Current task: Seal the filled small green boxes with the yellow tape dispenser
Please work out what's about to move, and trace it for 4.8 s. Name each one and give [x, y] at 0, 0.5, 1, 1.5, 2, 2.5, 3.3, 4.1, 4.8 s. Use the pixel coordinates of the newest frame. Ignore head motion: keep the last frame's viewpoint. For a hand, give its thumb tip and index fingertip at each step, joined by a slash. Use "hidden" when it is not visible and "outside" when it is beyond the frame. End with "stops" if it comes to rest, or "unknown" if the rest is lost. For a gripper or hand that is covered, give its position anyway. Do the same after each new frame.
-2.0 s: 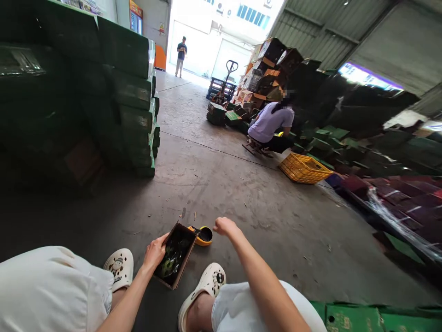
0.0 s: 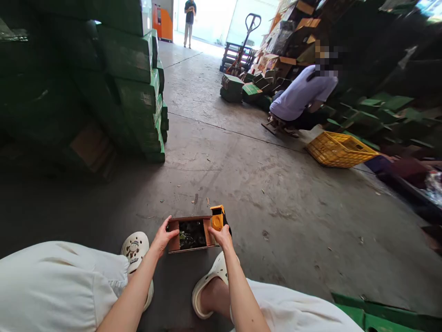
yellow tape dispenser: [219, 220] [219, 225] [219, 226] [226, 212] [219, 214] [219, 217] [218, 214] [196, 216] [192, 215]
left hand: [176, 229]/[171, 215] [182, 225]/[174, 220] [180, 223]/[174, 217] [177, 229]/[172, 220] [198, 239]/[197, 226] [197, 228]/[195, 215] [194, 248]/[200, 220] [188, 226]/[190, 213] [181, 203]/[181, 206]
right hand: [209, 227]/[219, 226] [204, 230]/[218, 230] [205, 230]/[218, 231] [216, 221]/[223, 220] [209, 222]/[217, 220] [209, 222]/[218, 222] [214, 221]/[218, 218] [196, 212]/[201, 221] [189, 211]/[193, 219]

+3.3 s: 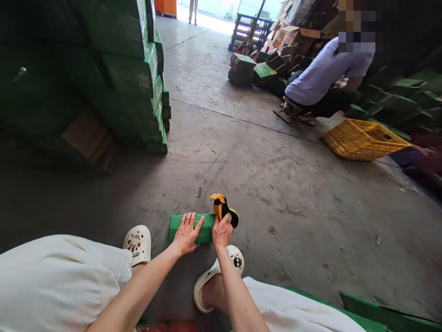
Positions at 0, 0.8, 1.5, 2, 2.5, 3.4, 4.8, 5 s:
yellow tape dispenser: [223, 210] [199, 214] [194, 212] [196, 213] [194, 214] [193, 217] [198, 217] [197, 216]
left hand: [197, 244]/[203, 217] [190, 223]/[194, 210] [183, 199]/[184, 202] [187, 203]/[190, 207] [189, 210]/[189, 208] [182, 211]/[182, 208] [172, 196]/[174, 199] [171, 197]/[172, 200]
right hand: [218, 218]/[223, 215] [199, 210]/[204, 219] [192, 209]/[196, 216] [194, 210]/[199, 217] [193, 211]/[199, 217] [191, 215]/[201, 221] [194, 214]/[205, 220] [192, 213]/[204, 219]

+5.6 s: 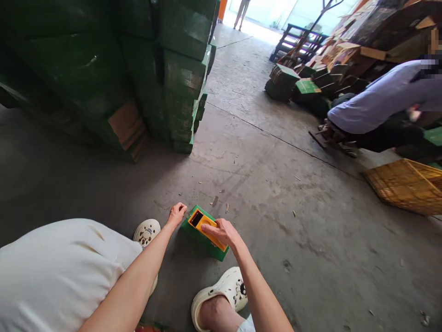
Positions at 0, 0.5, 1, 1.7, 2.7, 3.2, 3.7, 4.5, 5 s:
yellow tape dispenser: [207, 229] [208, 229] [210, 231] [233, 254] [261, 273] [254, 269] [251, 269] [253, 271] [255, 275]
left hand: [186, 207]/[186, 210] [183, 214]/[184, 204] [196, 230]/[198, 209] [195, 227]/[197, 208] [201, 252]/[219, 225] [201, 251]/[218, 224] [214, 261]/[232, 236] [212, 257]/[231, 241] [215, 264]/[233, 242]
right hand: [202, 226]/[212, 233] [203, 226]/[211, 231] [203, 229]/[212, 235] [226, 252]/[237, 265] [252, 272]/[267, 280] [246, 269]/[259, 279] [244, 270]/[255, 278] [244, 271]/[256, 281] [247, 275]/[258, 284]

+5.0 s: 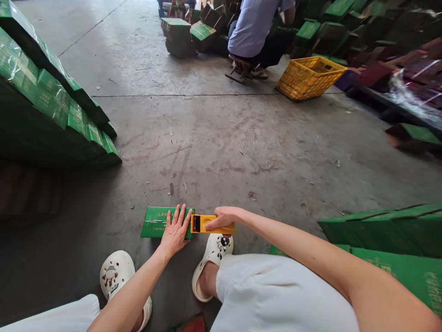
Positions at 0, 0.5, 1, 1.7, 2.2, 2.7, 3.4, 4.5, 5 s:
yellow tape dispenser: [213, 224] [236, 222] [224, 213] [208, 201] [188, 215] [205, 225] stops
left hand: [190, 239]/[191, 210] [186, 237]/[191, 211] [182, 239]/[187, 209] [172, 210]/[158, 201] [170, 209]/[171, 213] [144, 201]/[144, 205] [162, 209]/[161, 209] [172, 233]/[160, 206] [160, 231]/[150, 203]
right hand: [205, 230]/[219, 228] [229, 229]/[243, 230] unknown

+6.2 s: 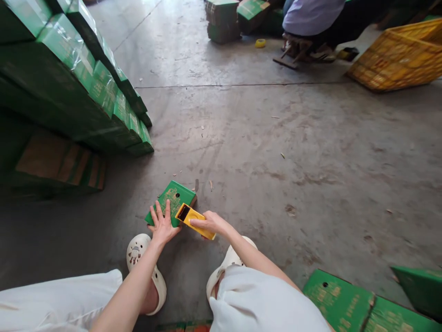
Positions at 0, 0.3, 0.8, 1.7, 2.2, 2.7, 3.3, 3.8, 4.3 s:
small green cardboard box: [172, 207] [173, 206] [170, 203] [188, 208] [191, 209] [189, 210] [174, 197] stops
yellow tape dispenser: [195, 222] [211, 239] [207, 231] [200, 217] [212, 227] [225, 237] [189, 210] [208, 237] hidden
left hand: [181, 225]/[168, 202] [179, 226]/[168, 202] [164, 213]/[155, 194] [190, 228]/[175, 203] [191, 231]/[179, 203] [183, 224]/[173, 199] [183, 220]/[170, 192] [180, 217]/[171, 191] [177, 215]/[170, 190]
right hand: [192, 223]/[200, 231] [208, 240]/[215, 248] unknown

